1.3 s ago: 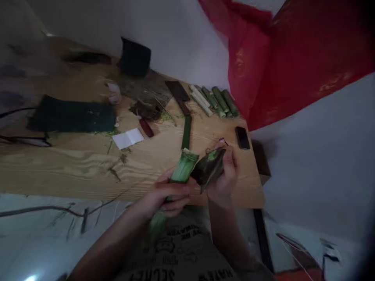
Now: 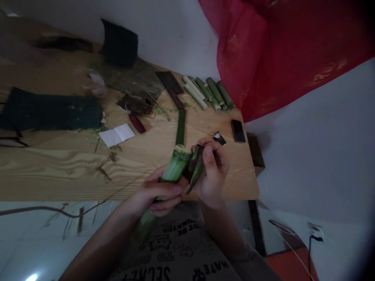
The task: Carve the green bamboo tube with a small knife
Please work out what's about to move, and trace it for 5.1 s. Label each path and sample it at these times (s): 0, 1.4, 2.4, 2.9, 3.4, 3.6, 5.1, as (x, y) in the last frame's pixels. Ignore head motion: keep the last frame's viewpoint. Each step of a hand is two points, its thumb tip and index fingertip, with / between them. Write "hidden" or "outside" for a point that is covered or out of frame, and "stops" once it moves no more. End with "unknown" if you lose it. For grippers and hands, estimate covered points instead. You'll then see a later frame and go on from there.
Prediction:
light green split bamboo piece with pale inside: (162, 192) (167, 193) (173, 181) (170, 174) (159, 153) (152, 152) hidden
folded dark sandpaper: (196, 166) (207, 171) (190, 172) (183, 187) (186, 189) (198, 162) (202, 166)
left hand: (183, 189)/(175, 188) (173, 165)/(166, 187) (170, 144)/(178, 153) (169, 137)/(183, 148) (154, 120)/(164, 127) (146, 123)/(156, 124) (154, 124)/(151, 120)
right hand: (206, 149)/(200, 155) (194, 170)/(193, 171) (178, 176)/(176, 179) (173, 170)/(173, 172) (176, 189)/(174, 189) (190, 162)/(194, 150) unknown

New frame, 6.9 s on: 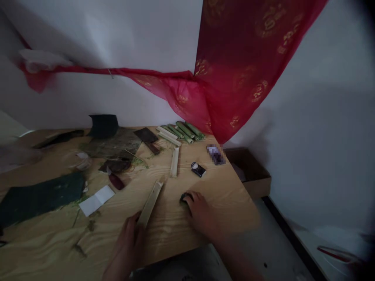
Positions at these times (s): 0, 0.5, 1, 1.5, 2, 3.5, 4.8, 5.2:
dark green split bamboo piece: (149, 206) (163, 205) (164, 206) (159, 214) (161, 210) (156, 218) stops
folded dark sandpaper: (187, 203) (198, 209) (190, 212) (188, 215) (184, 214) (184, 212) (192, 220) (172, 230)
left hand: (139, 225)/(140, 213) (152, 243)/(165, 235) (167, 249)/(176, 246) (152, 234)/(154, 218) (150, 232)/(156, 219) (146, 229)/(151, 236) (141, 242)/(147, 252) (172, 232)/(169, 222)
right hand: (190, 211)/(183, 199) (196, 215)/(196, 193) (189, 220)/(189, 197) (187, 224)/(186, 201) (183, 220)/(183, 201) (182, 216)/(184, 198) (190, 213)/(189, 209) (174, 228)/(175, 228)

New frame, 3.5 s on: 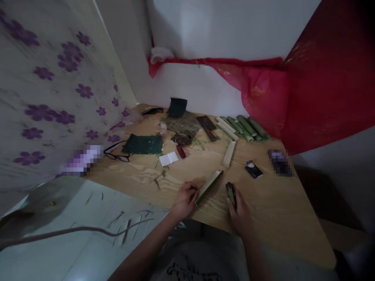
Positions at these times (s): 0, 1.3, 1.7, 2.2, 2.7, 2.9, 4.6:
folded dark sandpaper: (231, 196) (241, 207) (223, 203) (217, 202) (223, 194) (222, 191) (220, 189)
left hand: (198, 191)/(200, 198) (199, 196)/(201, 206) (223, 204)/(220, 196) (216, 195)/(208, 197) (221, 197)/(214, 184) (219, 195)/(219, 183) (215, 185)/(215, 180)
right hand: (228, 198)/(232, 185) (239, 199)/(237, 196) (223, 202)/(222, 203) (220, 204)/(218, 203) (227, 197)/(228, 196) (224, 197)/(227, 201) (221, 194)/(223, 197)

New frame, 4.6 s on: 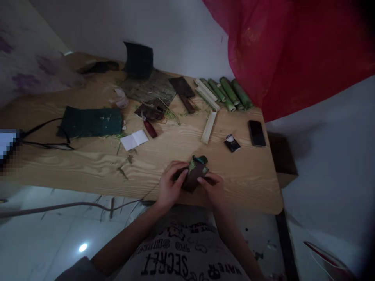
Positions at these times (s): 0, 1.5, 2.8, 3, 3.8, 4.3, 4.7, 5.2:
folded dark sandpaper: (195, 173) (201, 162) (198, 160) (192, 168) (185, 175) (201, 159) (178, 181) (204, 156)
left hand: (189, 171)/(189, 164) (173, 183)/(170, 176) stops
right hand: (197, 177)/(199, 179) (201, 161)/(201, 153) (192, 169)/(186, 163) (191, 170)/(185, 164) (193, 169)/(187, 162) (199, 166)/(195, 157) (189, 174)/(183, 165) (199, 166)/(197, 157)

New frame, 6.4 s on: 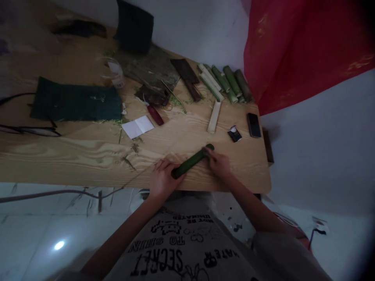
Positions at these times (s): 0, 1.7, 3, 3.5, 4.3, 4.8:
folded dark sandpaper: (207, 154) (187, 172) (191, 163) stops
right hand: (205, 158)/(199, 150) (189, 174)/(184, 164) (257, 138)/(262, 134) (248, 135)/(261, 130) (249, 135)/(256, 129) (210, 168)/(218, 149)

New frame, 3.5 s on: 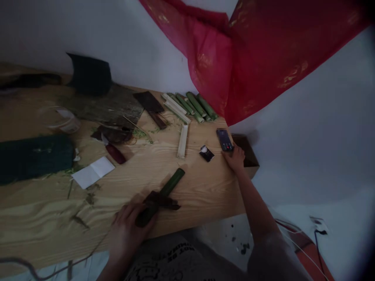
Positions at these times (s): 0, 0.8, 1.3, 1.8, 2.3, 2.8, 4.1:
dark green split bamboo piece: (162, 197) (162, 196) (163, 195) (162, 196) (170, 192) (173, 190) (180, 156)
folded dark sandpaper: (162, 201) (162, 201) (162, 201) (166, 202) (179, 193) (180, 196) (191, 149)
left hand: (153, 212)/(146, 208) (154, 212)/(147, 208) (153, 212)/(147, 208) (152, 210)/(149, 203) (162, 204)/(160, 196) (163, 203)/(163, 196) (182, 117)/(184, 122)
right hand: (223, 151)/(234, 144) (223, 152)/(229, 144) (184, 202)/(188, 179) (165, 212)/(161, 189) (179, 199)/(175, 187) (182, 203)/(175, 189) (186, 150)/(183, 141)

